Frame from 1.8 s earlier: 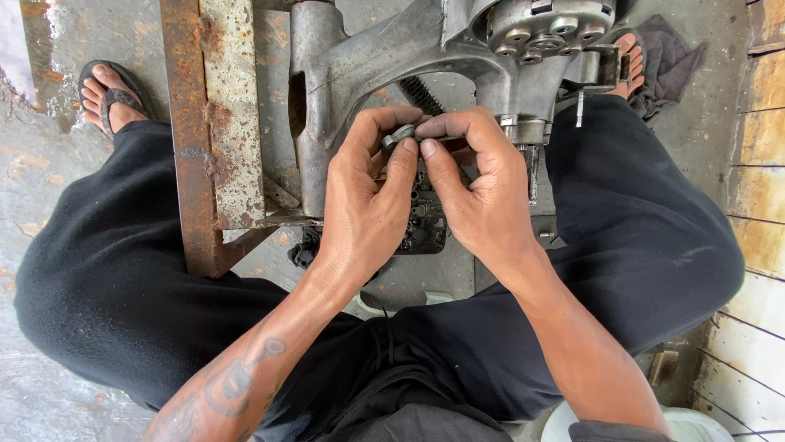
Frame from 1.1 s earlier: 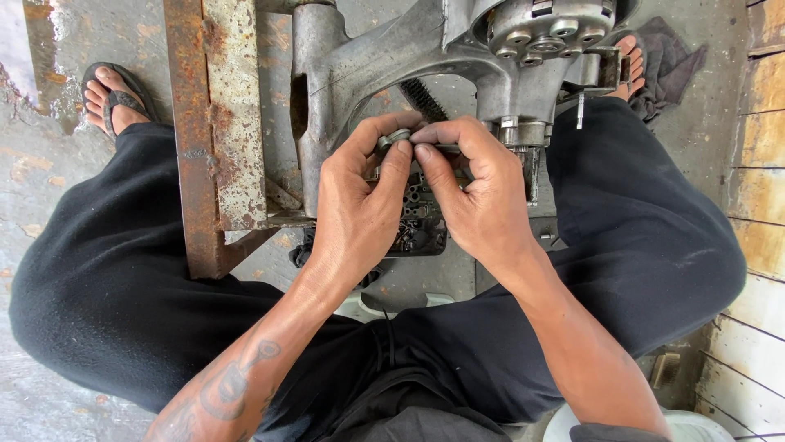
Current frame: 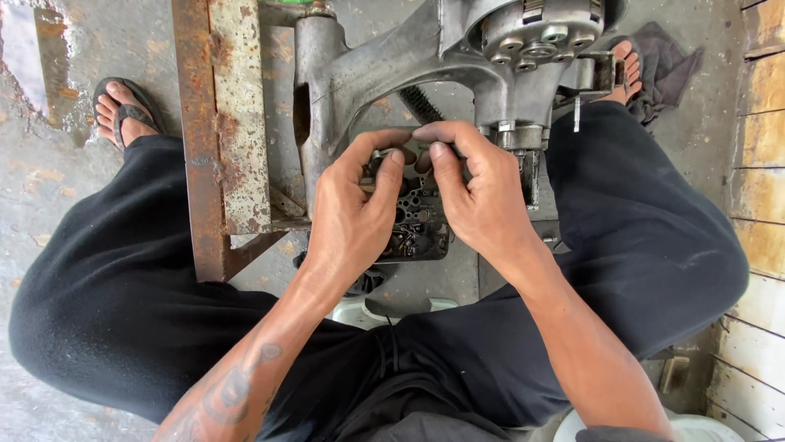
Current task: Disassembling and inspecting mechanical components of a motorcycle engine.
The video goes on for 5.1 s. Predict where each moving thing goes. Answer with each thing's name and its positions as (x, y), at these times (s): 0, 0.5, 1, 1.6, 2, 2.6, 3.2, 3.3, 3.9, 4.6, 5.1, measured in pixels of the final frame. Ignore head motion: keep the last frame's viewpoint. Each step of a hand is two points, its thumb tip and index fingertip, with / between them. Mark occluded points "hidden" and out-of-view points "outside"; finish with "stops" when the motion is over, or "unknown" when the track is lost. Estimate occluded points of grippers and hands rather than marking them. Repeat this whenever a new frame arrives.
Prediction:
silver metal valve housing: (385, 156) (406, 176) (412, 160) (416, 150) hidden hidden (390, 162) stops
thin dark metal pick tool: (451, 150) (485, 142) (449, 177) (477, 180) (466, 182) (469, 190) hidden hidden hidden hidden hidden
left hand: (390, 157)/(409, 136) (412, 181)/(420, 156) (415, 179)/(420, 156) (415, 161)/(405, 139) (412, 158)/(402, 138) (441, 162)/(431, 128) (370, 261)/(366, 262) (369, 252)/(368, 253) (384, 252)/(390, 241) (382, 238)/(390, 235) (366, 243)/(373, 235)
right hand: (436, 146)/(413, 135) (486, 146)/(464, 132) (464, 182)/(442, 170) (483, 186)/(467, 175) (471, 189)/(462, 176) (469, 193)/(471, 184) (446, 261)/(440, 257) (445, 255)/(445, 245) (425, 247)/(423, 243) (424, 237)/(429, 239) (435, 237)/(429, 232)

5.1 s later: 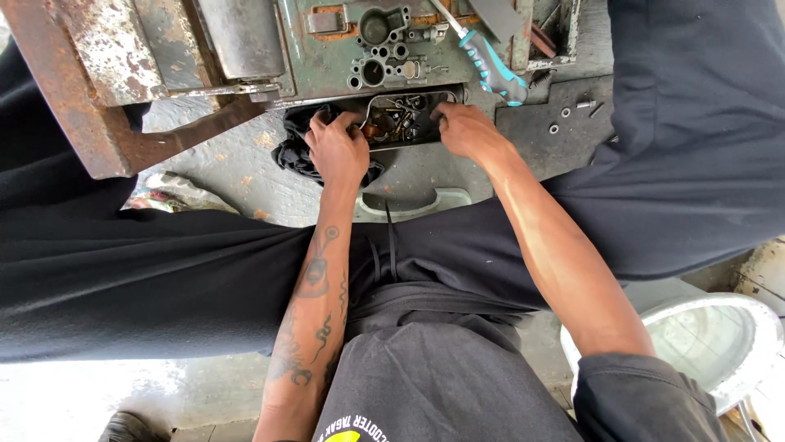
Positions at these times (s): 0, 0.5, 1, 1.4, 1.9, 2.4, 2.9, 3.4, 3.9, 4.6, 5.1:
dark carburetor body with round bores: (383, 49) (383, 49) (383, 49) (383, 49) (383, 49) (387, 61) (394, 124) (407, 175) (468, 159) (503, 117) (505, 119)
orange round cap with stem: hidden hidden hidden hidden (388, 107) (352, 95) (342, 130) hidden hidden (423, 133) (421, 132)
left hand: (355, 132)/(363, 122) (369, 140)/(366, 140) (369, 133)/(355, 132) (384, 132)/(376, 128) (387, 118)/(386, 117) (348, 107)/(350, 90) (330, 126)/(347, 125) (375, 139)/(367, 146) (421, 143)/(411, 148) stops
right hand: (442, 120)/(436, 115) (441, 114)/(440, 106) (429, 123)/(424, 120) (426, 116)/(419, 116) (441, 121)/(438, 103) (411, 96)/(419, 66) (414, 142)/(421, 135) (419, 183)/(415, 171) (470, 165)/(479, 170) (490, 131)/(494, 132) (460, 129)/(466, 122)

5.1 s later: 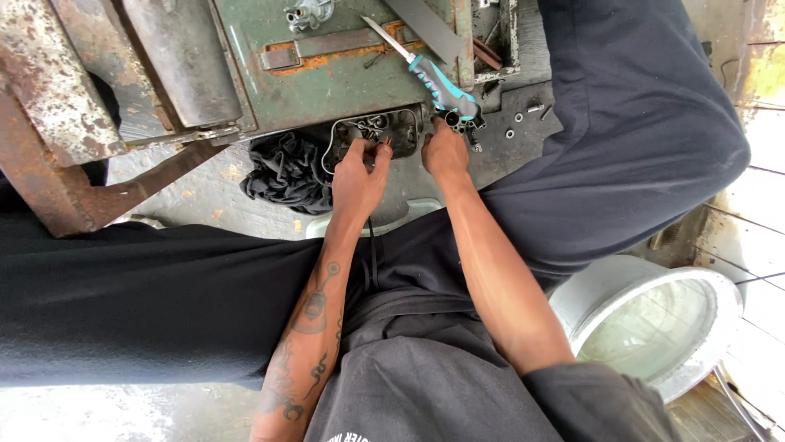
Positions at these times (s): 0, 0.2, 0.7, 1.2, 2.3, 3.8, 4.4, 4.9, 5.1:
silver metal valve housing: (310, 11) (310, 11) (310, 11) (310, 11) (310, 11) (346, 110) (336, 119) stops
orange round cap with stem: (384, 142) (376, 136) (375, 139) (367, 125) (309, 86) (300, 92) stops
round metal disc cap: hidden hidden hidden hidden (382, 75) (377, 69) (377, 69) (388, 76) (378, 102)
left hand: (387, 149)/(381, 153) (378, 143)/(371, 144) (380, 144)/(374, 143) (357, 122)/(365, 115) (303, 87)/(296, 78) (339, 132)/(347, 92) (331, 133)/(338, 102) (326, 126)/(329, 97) (324, 126)/(328, 97)
right hand: (429, 135)/(435, 127) (438, 128)/(434, 106) (441, 130)/(439, 111) (436, 149)/(437, 150) (369, 73)/(374, 65) (417, 36)/(403, 19) (361, 103)/(374, 65) (383, 84)/(381, 75) (379, 102)/(370, 96)

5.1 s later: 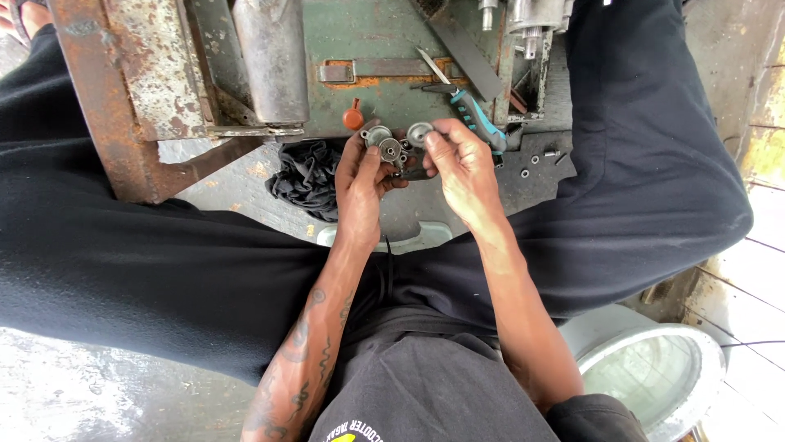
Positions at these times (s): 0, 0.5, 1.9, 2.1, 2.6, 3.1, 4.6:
silver metal valve housing: (383, 144) (378, 140) (386, 141) (386, 141) (383, 140) (350, 135) (351, 143)
round metal disc cap: (420, 134) (403, 148) (395, 147) (395, 147) (392, 146) (353, 141) (346, 143)
left hand: (372, 149)/(377, 124) (373, 150)/(374, 131) (374, 153)/(378, 136) (374, 152)/(377, 133) (383, 152)/(376, 124) (348, 145)/(335, 108) (342, 145)/(339, 121)
right hand: (427, 135)/(418, 129) (407, 150)/(405, 136) (396, 166)/(400, 130) (396, 165)/(404, 132) (394, 159)/(400, 133) (429, 178)/(419, 177) (390, 173)/(384, 158)

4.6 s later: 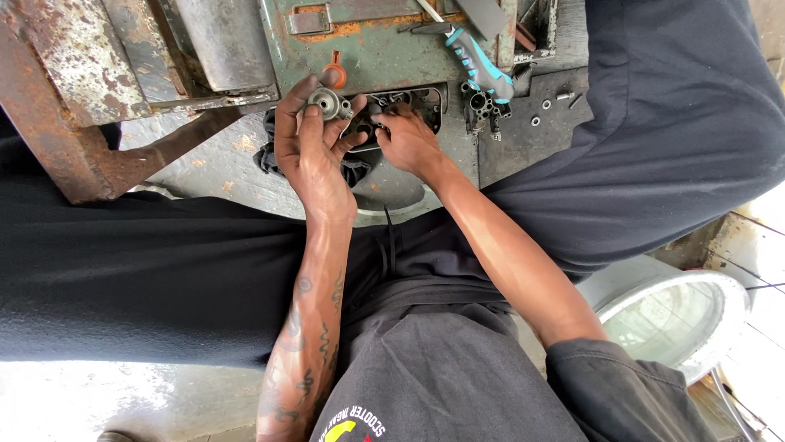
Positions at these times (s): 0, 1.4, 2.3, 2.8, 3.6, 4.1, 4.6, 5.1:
left hand: (316, 109)/(310, 79) (328, 113)/(323, 82) stops
right hand: (382, 133)/(375, 117) (374, 142)/(369, 137) (401, 133)/(386, 127) (405, 116)/(397, 114) (421, 120)/(413, 108) (413, 125)/(401, 125) (390, 118)/(396, 132) (404, 131)/(412, 133)

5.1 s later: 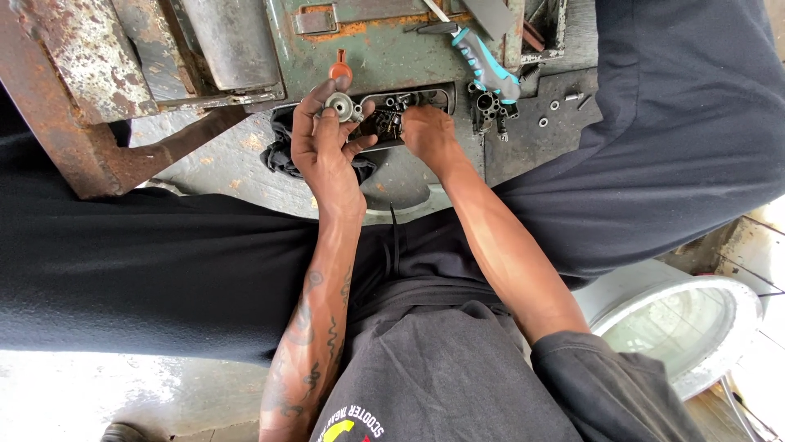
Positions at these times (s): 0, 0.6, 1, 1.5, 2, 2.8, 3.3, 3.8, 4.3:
silver metal valve housing: (341, 108) (339, 108) (341, 107) (353, 105) (371, 103) (371, 96) stops
round metal disc cap: (339, 107) (338, 106) (339, 106) (352, 104) (369, 101) (382, 105) (383, 104) (386, 104) (392, 104)
small screw: hidden hidden (399, 133) (406, 126) (407, 121) (390, 109) (389, 108) (393, 108) (396, 108)
left hand: (331, 113)/(327, 86) (330, 112)/(326, 85) (331, 112)/(328, 85) (339, 111)/(344, 81) (359, 111)/(365, 76) (375, 119)/(380, 87) (377, 118)/(382, 88) (372, 119)/(381, 86) (377, 119)/(389, 85)
right hand: (408, 131)/(417, 133) (401, 129)/(405, 123) (407, 138)/(401, 133) (412, 130)/(409, 124) (413, 129)/(405, 116) (390, 116)/(392, 103) (385, 115)/(390, 104) (392, 119)/(399, 107) (392, 118)/(409, 120)

